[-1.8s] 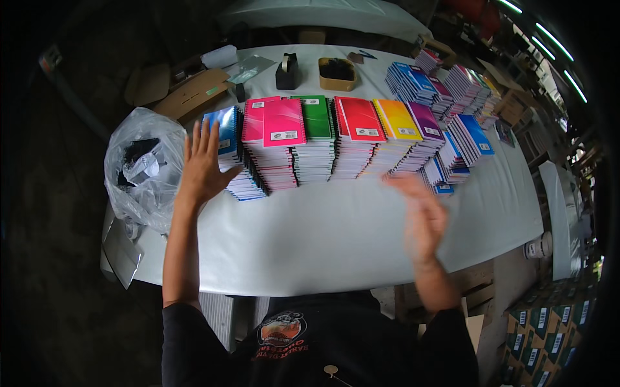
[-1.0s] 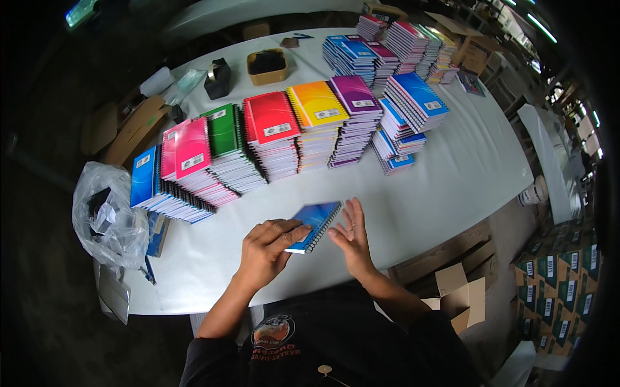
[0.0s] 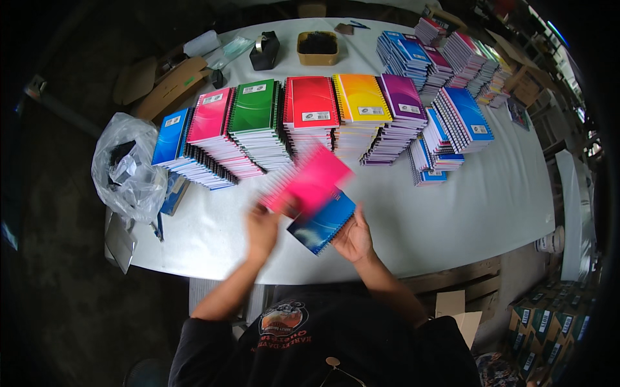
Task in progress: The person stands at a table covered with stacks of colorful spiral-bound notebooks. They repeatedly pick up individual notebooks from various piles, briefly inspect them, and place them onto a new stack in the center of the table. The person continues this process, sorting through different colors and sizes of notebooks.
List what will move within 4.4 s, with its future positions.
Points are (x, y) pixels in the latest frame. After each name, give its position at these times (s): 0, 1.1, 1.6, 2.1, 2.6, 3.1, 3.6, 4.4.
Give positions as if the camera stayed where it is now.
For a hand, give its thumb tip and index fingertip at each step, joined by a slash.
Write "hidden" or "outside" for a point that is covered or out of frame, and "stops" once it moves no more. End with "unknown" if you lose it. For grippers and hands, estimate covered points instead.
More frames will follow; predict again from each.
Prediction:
blue spiral notebook: (324, 223) (337, 227) (358, 216) (350, 222) (377, 212) (349, 212) hidden hidden
pink spiral notebook: (307, 182) (308, 236) (307, 231) (303, 223) (352, 237) (343, 248) hidden hidden
pink spiral notebook: (211, 114) (346, 256) (351, 239) (365, 245) (359, 209) (365, 227) hidden hidden
green spiral notebook: (253, 105) (253, 105) (253, 105) (253, 105) (253, 105) (253, 105) (366, 212) (365, 212)
red spiral notebook: (314, 102) (314, 102) (314, 102) (314, 102) (314, 102) (314, 102) (314, 102) (386, 216)
bundle of spiral notebooks: hidden hidden hidden hidden hidden (359, 229) (362, 212) (381, 214)
left hand: (282, 199)/(275, 194) (329, 233)/(335, 236) (313, 226)/(287, 207) (305, 240)/(280, 211) (340, 217)/(317, 202) (321, 193)/(310, 160) (339, 230)/(349, 219) (376, 125)/(380, 110)
right hand: (357, 203)/(332, 197) (355, 221)/(337, 220) (370, 220)/(361, 215) (361, 244)/(380, 225) (370, 213)/(379, 198) (361, 234)/(359, 222) (362, 209)/(356, 199) (397, 206)/(382, 201)

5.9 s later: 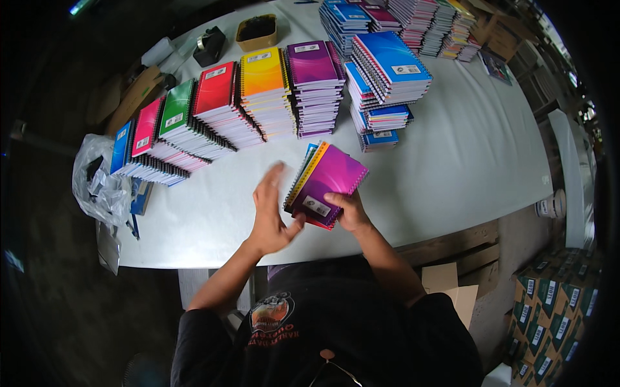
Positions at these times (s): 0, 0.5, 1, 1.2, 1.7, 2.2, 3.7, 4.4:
purple spiral notebook: (331, 185) (315, 206) (313, 186) (314, 184) (333, 204) hidden hidden hidden
yellow spiral notebook: (263, 73) (263, 73) (263, 73) (263, 73) (317, 169) (283, 161) hidden hidden
green spiral notebook: (177, 107) (177, 107) (177, 107) (177, 107) (177, 107) (307, 176) (313, 196) hidden
bundle of spiral notebooks: (325, 185) (315, 196) (311, 186) (313, 185) (321, 177) (307, 180) (314, 195) (291, 214)
left hand: (301, 215)/(286, 169) (319, 217)/(307, 188) (221, 119)/(211, 95) (252, 109)/(242, 82) (287, 194)/(296, 178) (292, 216)/(293, 210) (288, 73)/(294, 62) (288, 229)/(286, 196)
right hand: (332, 192)/(324, 172) (312, 215)/(317, 187) (317, 180)/(310, 176) (318, 178)/(311, 174) (329, 169)/(317, 167) (313, 176)/(300, 167) (322, 192)/(316, 180) (282, 231)/(303, 197)

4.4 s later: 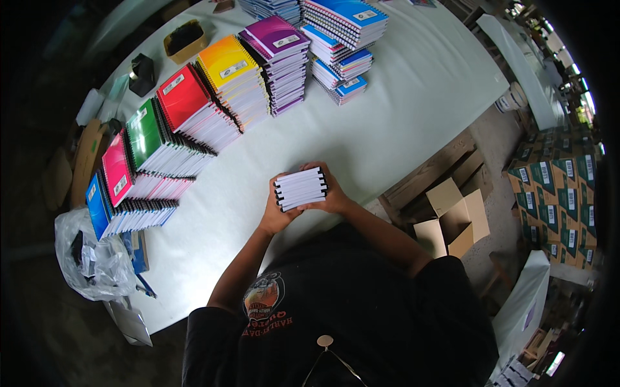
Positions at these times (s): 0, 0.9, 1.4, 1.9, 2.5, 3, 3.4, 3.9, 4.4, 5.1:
bundle of spiral notebooks: (300, 189) (352, 2) outside outside outside outside outside (361, 105) (364, 112) (364, 112)
purple spiral notebook: (274, 37) (274, 37) (274, 37) (274, 37) (274, 37) (274, 37) (274, 37) (274, 37) (277, 34) (320, 126)
left hand: (303, 206)/(288, 174) (320, 5)/outside outside outside outside (319, 3)/outside (346, 11)/outside (349, 125)/(322, 101) (283, 58)/(278, 41) (220, 90)/(220, 88)
right hand: (300, 209)/(306, 167) (464, 229)/(428, 180) (441, 43)/(416, 42) outside outside outside (412, 3)/outside (383, 106)/(373, 87) (373, 93)/(361, 75) (330, 104)/(308, 104)

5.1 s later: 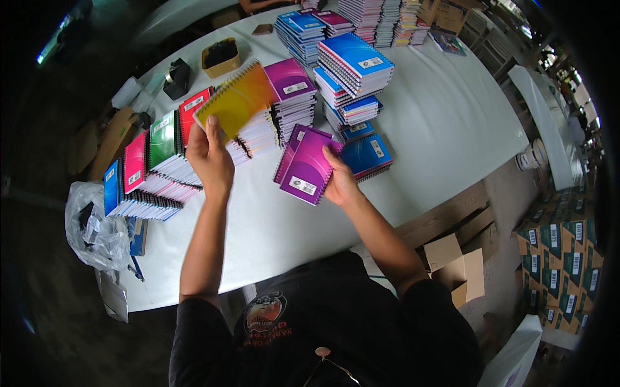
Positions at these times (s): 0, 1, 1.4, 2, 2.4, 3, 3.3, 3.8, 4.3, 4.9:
purple spiral notebook: (310, 166) (254, 240) (246, 240) hidden hidden hidden hidden hidden hidden hidden
yellow spiral notebook: (235, 102) (242, 218) (231, 212) hidden hidden hidden hidden hidden hidden hidden
red spiral notebook: (193, 111) (262, 203) hidden hidden hidden hidden hidden hidden hidden hidden
green spiral notebook: (163, 139) (155, 142) (255, 202) (249, 186) (271, 176) hidden hidden hidden hidden hidden
pink spiral notebook: (136, 163) (136, 163) (136, 163) (260, 225) hidden hidden hidden hidden hidden hidden
pink spiral notebook: hidden hidden hidden (131, 159) (260, 213) (265, 220) (267, 223) (252, 238) (291, 256) hidden
blue spiral notebook: (111, 187) (111, 187) (111, 187) (111, 187) (111, 187) (111, 187) (111, 187) (206, 196) (258, 223) (276, 224)
bundle of spiral notebooks: (307, 165) (265, 204) (258, 202) (253, 216) (265, 205) (267, 212) (269, 216) (254, 237) (277, 247) (276, 208)
left hand: (223, 121)/(225, 119) (170, 165)/(162, 149) (170, 194)/(152, 167) (144, 182)/(135, 163) (261, 244)/(256, 224) (268, 226)/(256, 206) (244, 231)/(232, 203) (175, 227)/(175, 225) (232, 206)/(223, 209) (269, 237)/(256, 192)
right hand: (326, 147)/(308, 143) (278, 182)/(262, 185) (260, 195)/(255, 186) (264, 193)/(250, 195) (268, 199)/(264, 187) (265, 231)/(269, 203) (266, 222)/(263, 205) (266, 201)/(249, 212) (290, 196)/(265, 216) (277, 225)/(278, 190)

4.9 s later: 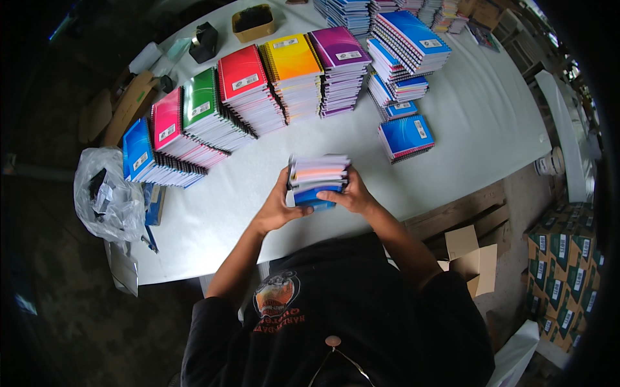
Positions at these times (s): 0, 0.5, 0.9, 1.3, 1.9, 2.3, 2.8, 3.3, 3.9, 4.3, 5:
blue spiral notebook: (318, 195) (319, 188) (320, 184) (325, 162) hidden hidden hidden hidden hidden hidden hidden
bundle of spiral notebooks: (319, 179) (315, 178) (315, 172) (323, 161) (307, 178) (293, 187) (314, 192) (314, 195) (407, 147) (405, 136) (417, 130)
red spiral notebook: (242, 72) (242, 72) (242, 72) (236, 68) (310, 177) hidden hidden hidden hidden hidden hidden
blue spiral notebook: (138, 148) (138, 148) (138, 148) (138, 148) (138, 145) (296, 187) hidden hidden (410, 145) (408, 134) (418, 129)
left hand: (308, 209)/(298, 161) (321, 196)/(299, 164) (324, 191)/(309, 168) (239, 86)/(232, 82) (162, 162)/(137, 150) (277, 222)/(268, 194) (313, 216)/(291, 172) (321, 212)/(302, 183) (422, 179)/(409, 169) (395, 112)/(373, 103) (328, 90)/(323, 49)
right hand: (320, 197)/(323, 160) (319, 194)/(322, 160) (316, 190)/(322, 159) (330, 160)/(323, 150) (311, 175)/(306, 162) (301, 181)/(293, 163) (315, 215)/(320, 169) (310, 212)/(322, 175) (431, 175)/(429, 162) (434, 146)/(428, 148) (382, 128)/(364, 130)

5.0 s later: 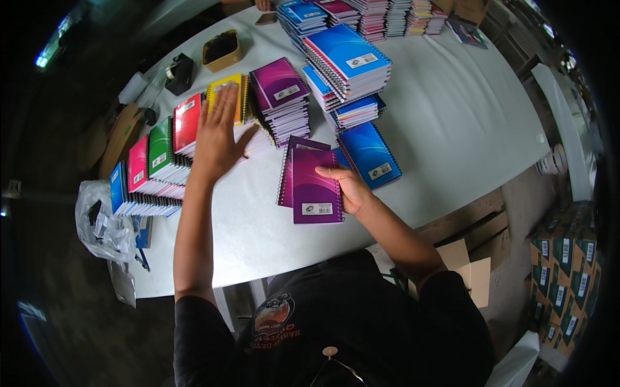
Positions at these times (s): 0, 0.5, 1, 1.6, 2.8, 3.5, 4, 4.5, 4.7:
bundle of spiral notebooks: (313, 182) (302, 189) (289, 219) (282, 191) (250, 210) (229, 215) (232, 214) stops
yellow spiral notebook: (228, 97) (291, 167) (274, 234) (266, 215) hidden hidden hidden hidden hidden
red spiral notebook: (187, 122) (187, 122) (187, 122) (291, 180) (239, 209) hidden hidden hidden hidden
green spiral notebook: (160, 145) (160, 145) (160, 145) (160, 145) (257, 208) hidden hidden hidden hidden
green spiral notebook: hidden hidden hidden hidden (164, 155) (231, 213) (225, 238) (228, 244) (230, 243)
pink spiral notebook: (139, 164) (139, 164) (139, 164) (139, 164) (139, 164) (171, 214) (241, 207) stops
left hand: (258, 134)/(246, 95) (284, 200)/(280, 180) (209, 166)/(201, 135) (229, 192)/(221, 169) (178, 191)/(173, 178) (157, 238)/(151, 229) (145, 188)/(139, 174) (130, 204)/(117, 195) (120, 217)/(113, 209)
right hand: (321, 162)/(307, 164) (329, 148)/(297, 153) (293, 194)/(275, 203) (285, 185)/(280, 176) (259, 193)/(250, 193) (234, 202)/(231, 194) (237, 206)/(233, 197) stops

